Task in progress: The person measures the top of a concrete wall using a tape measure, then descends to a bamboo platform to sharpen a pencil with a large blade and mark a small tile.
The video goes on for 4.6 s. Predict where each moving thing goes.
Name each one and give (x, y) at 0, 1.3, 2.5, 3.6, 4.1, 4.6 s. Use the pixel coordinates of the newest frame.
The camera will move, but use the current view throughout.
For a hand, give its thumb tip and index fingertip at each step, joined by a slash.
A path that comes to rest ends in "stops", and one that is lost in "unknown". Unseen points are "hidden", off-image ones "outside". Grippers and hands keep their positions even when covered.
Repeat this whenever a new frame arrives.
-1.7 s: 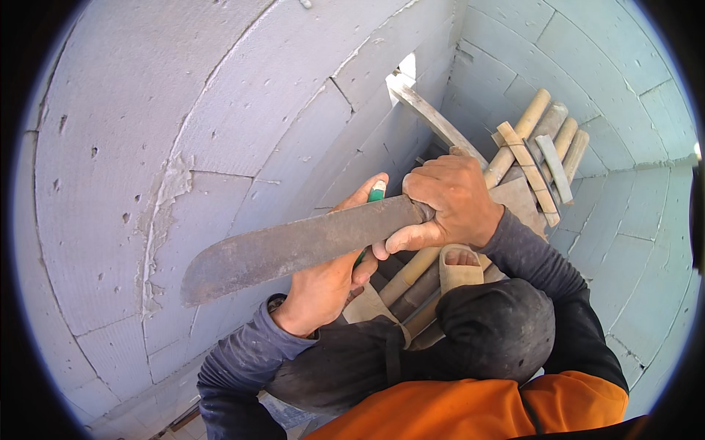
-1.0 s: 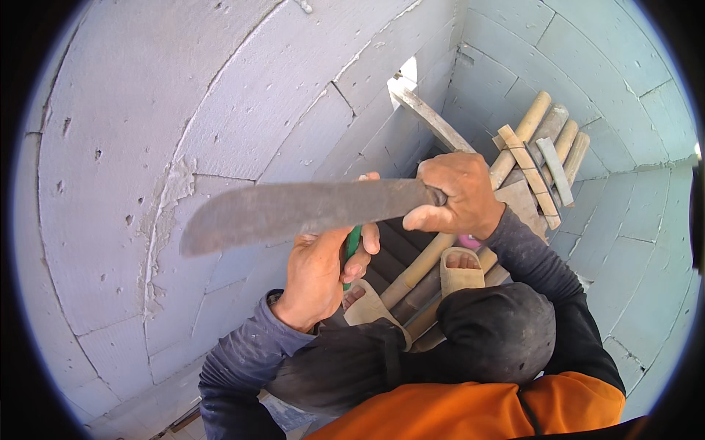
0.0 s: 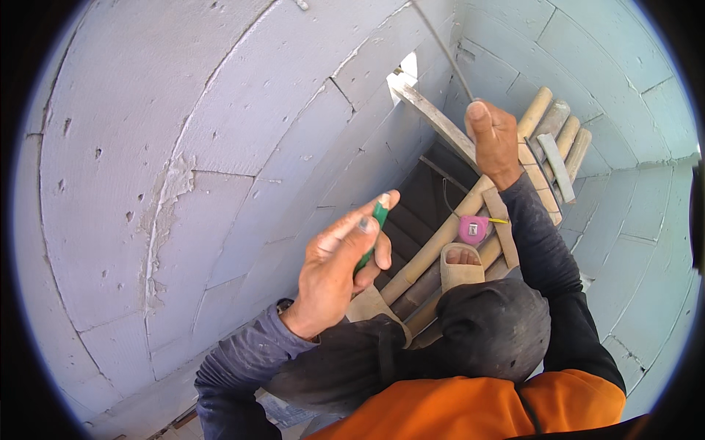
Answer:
large machete with wooden handle: (449, 57) (352, 89) (319, 201) (313, 220) (330, 221) (311, 221)
green carpenter pencil: (372, 229) (365, 215) (365, 237) (357, 235) (376, 181) (357, 235)
left hand: (373, 222)/(395, 200) (361, 197)/(380, 181) (372, 195)/(377, 170) (353, 188)/(370, 172) (368, 206)/(378, 188) (351, 190)/(371, 176)
right hand: (454, 111)/(461, 130) (423, 153)/(443, 150) (392, 217)/(431, 184) (383, 227)/(424, 186) (390, 219)/(433, 180) (380, 229)/(422, 186)

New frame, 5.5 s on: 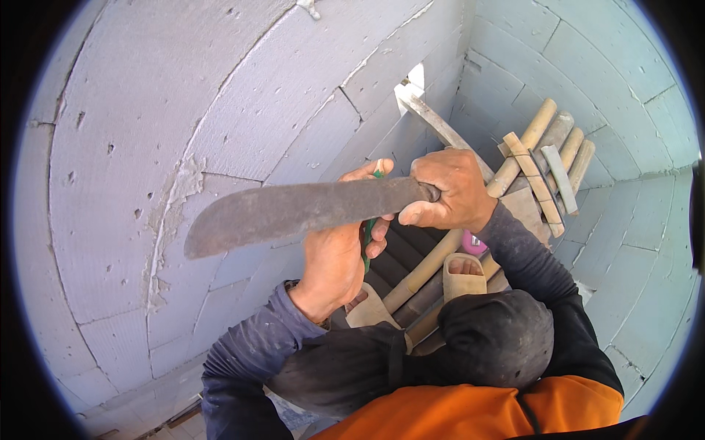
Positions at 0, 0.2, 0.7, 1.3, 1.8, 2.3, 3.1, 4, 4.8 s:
large machete with wooden handle: (325, 205) (319, 212) (452, 60) (328, 220) (333, 182) (337, 205) (336, 205) (339, 205) (338, 153)
green carpenter pencil: (368, 229) (370, 230) (410, 207) (386, 178) (379, 222) (371, 270) (379, 238) stops
left hand: (359, 182)/(379, 172) (366, 189)/(383, 172) (410, 224)/(420, 204) (382, 202)/(387, 176) (385, 201)/(388, 180) (390, 209)/(390, 187) (384, 204)/(393, 191) (376, 203)/(387, 190) (384, 204)/(395, 194)
right hand: (394, 222)/(433, 189) (385, 229)/(424, 189) (454, 134)/(465, 142) (396, 229)/(431, 187) (413, 211)/(439, 184) (410, 211)/(441, 180) (403, 210)/(439, 179) (402, 224)/(440, 185) (407, 195)/(440, 177)

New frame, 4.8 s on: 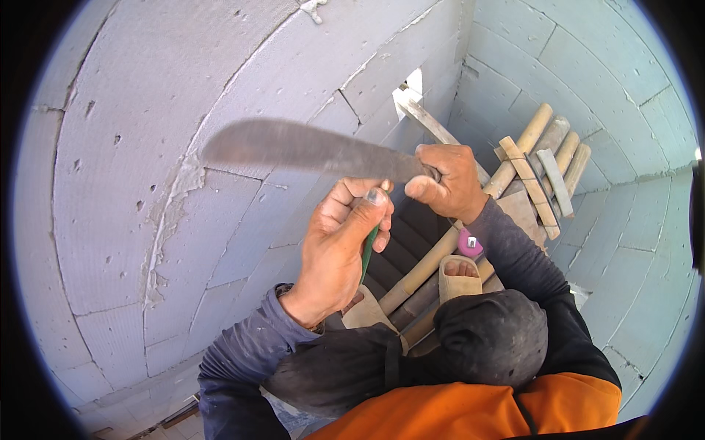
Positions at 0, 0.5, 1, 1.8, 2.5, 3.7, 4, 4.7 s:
large machete with wooden handle: (336, 153) (323, 218) (337, 164) (347, 141) (344, 166) (561, 166) (570, 160) (469, 117)
green carpenter pencil: (371, 236) (370, 240) (375, 228) (375, 227) (370, 235) (349, 225) (375, 192) (365, 177)
gray machete sheath: (555, 181) (555, 181) (555, 181) (555, 181) (555, 181) (555, 181) (555, 181) (388, 162)
left hand: (379, 200)/(389, 191) (379, 200)/(380, 186) (376, 197)/(380, 183) (381, 199)/(386, 186) (379, 192)/(380, 179) (371, 199)/(370, 194) (414, 193)/(412, 181) (400, 193)/(390, 157)
right hand: (401, 193)/(434, 177) (398, 235)/(423, 195) (408, 205)/(437, 184) (415, 188)/(446, 178) (412, 200)/(440, 185) (554, 196)/(563, 196) (561, 191)/(570, 189) (511, 188)/(516, 185)

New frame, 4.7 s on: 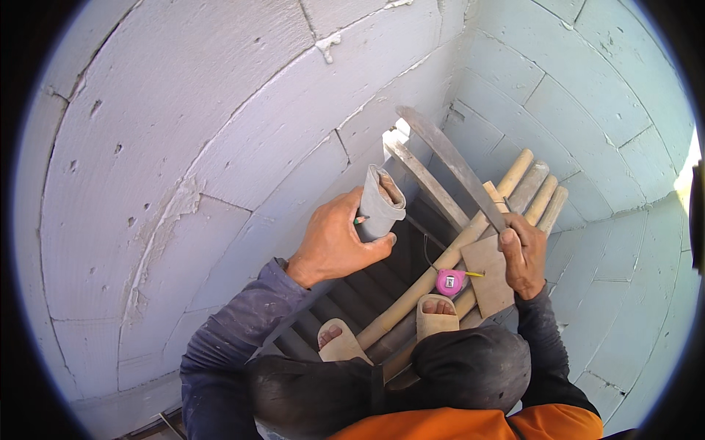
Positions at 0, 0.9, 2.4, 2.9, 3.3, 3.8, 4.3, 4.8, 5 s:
large machete with wooden handle: (460, 168) (438, 260) (537, 236) stops
green carpenter pencil: (359, 220) (279, 232) (444, 237) (525, 275) (523, 294) (507, 278) (483, 286) (497, 282) (503, 283)
gray machete sheath: (378, 205) (369, 257) (527, 208) stops
pink tape measure: (449, 283) (449, 283) (449, 283) (455, 280) (447, 289) (391, 287) (423, 307) (414, 305) (410, 303)
small beige tile: (491, 275) (491, 275) (491, 275) (490, 272) (487, 277) (473, 259) stops
left hand: (392, 238)/(384, 202) (346, 278)/(359, 242) (453, 218)/(459, 207) (456, 288)/(457, 265) (449, 271)/(447, 266) (406, 269)/(406, 276) (447, 292)/(441, 295) (437, 290)/(434, 289) (432, 289)/(426, 287)
right hand: (494, 235)/(498, 231) (443, 288)/(441, 208) (470, 245)/(473, 228) (516, 279)/(522, 278) (508, 295)/(512, 294) (495, 280)/(498, 279) (467, 290)/(468, 291) (481, 286)/(481, 291) (489, 286)/(489, 291)

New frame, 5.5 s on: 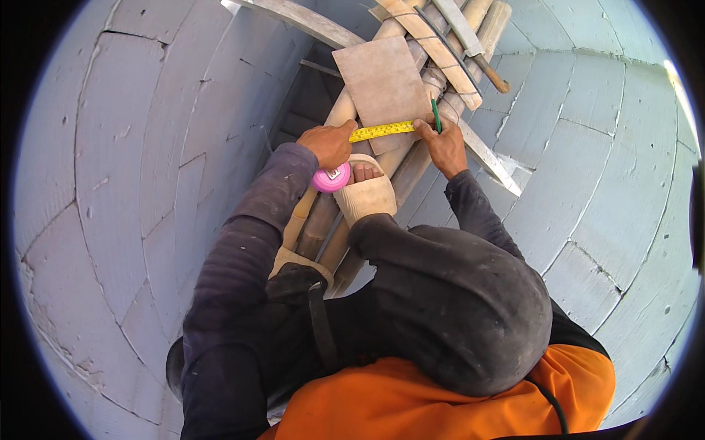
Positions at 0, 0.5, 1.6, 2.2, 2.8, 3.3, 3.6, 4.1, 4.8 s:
green carpenter pencil: (436, 115) (440, 114) (459, 111) (446, 114) (447, 114) (445, 114) (448, 115) (441, 128) (442, 126)
pink tape measure: (332, 175) (310, 172) (324, 137) (336, 138) (350, 139) (351, 142) (353, 142) stops
small beige tile: (384, 91) (379, 91) (410, 70) (417, 70) stops
left hand: (351, 143)/(348, 134) (341, 138)/(340, 145) (353, 107)/(348, 114) (368, 117)/(366, 120) (374, 115)/(366, 116) stops
right hand: (417, 123)/(420, 124) (426, 126)/(434, 125) (444, 114)/(456, 106) (423, 121)/(424, 120) (426, 119)/(430, 121) (426, 119)/(430, 121) (430, 117)/(436, 121) (447, 140)/(448, 131) (450, 134)/(447, 125)

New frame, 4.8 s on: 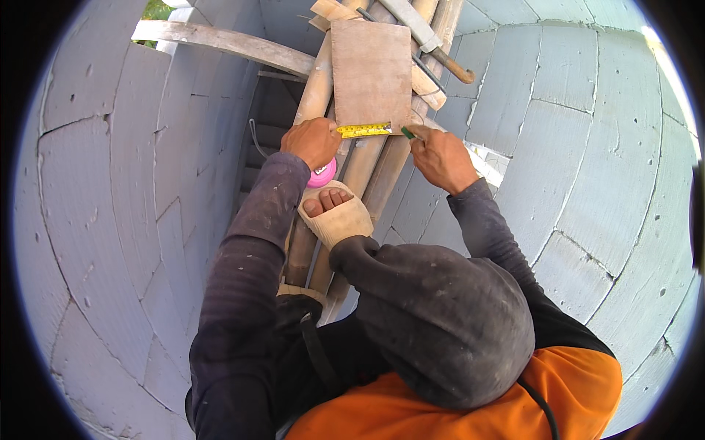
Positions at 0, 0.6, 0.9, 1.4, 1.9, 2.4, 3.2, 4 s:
green carpenter pencil: (408, 133) (426, 106) (424, 104) (423, 126) (422, 128) (421, 108) (367, 75) (413, 112)
pink tape measure: (321, 172) (291, 145) (274, 129) (282, 133) (284, 133) (283, 131) (287, 133) (163, 242)
small beige tile: (371, 77) (373, 79) (371, 78) (358, 115) stops
left hand: (335, 131)/(330, 133) (313, 105)/(311, 118) (294, 88)/(295, 98) (304, 96)/(301, 106) (305, 101)/(302, 110) (306, 100)/(301, 108) (304, 95)/(302, 98) (179, 187)/(184, 186)
right hand: (417, 142)/(412, 131) (409, 110)/(417, 104) (405, 111)/(410, 106) (403, 135)/(406, 133) (403, 139)/(411, 133) (422, 118)/(424, 113) (378, 82)/(373, 76) (400, 118)/(412, 116)

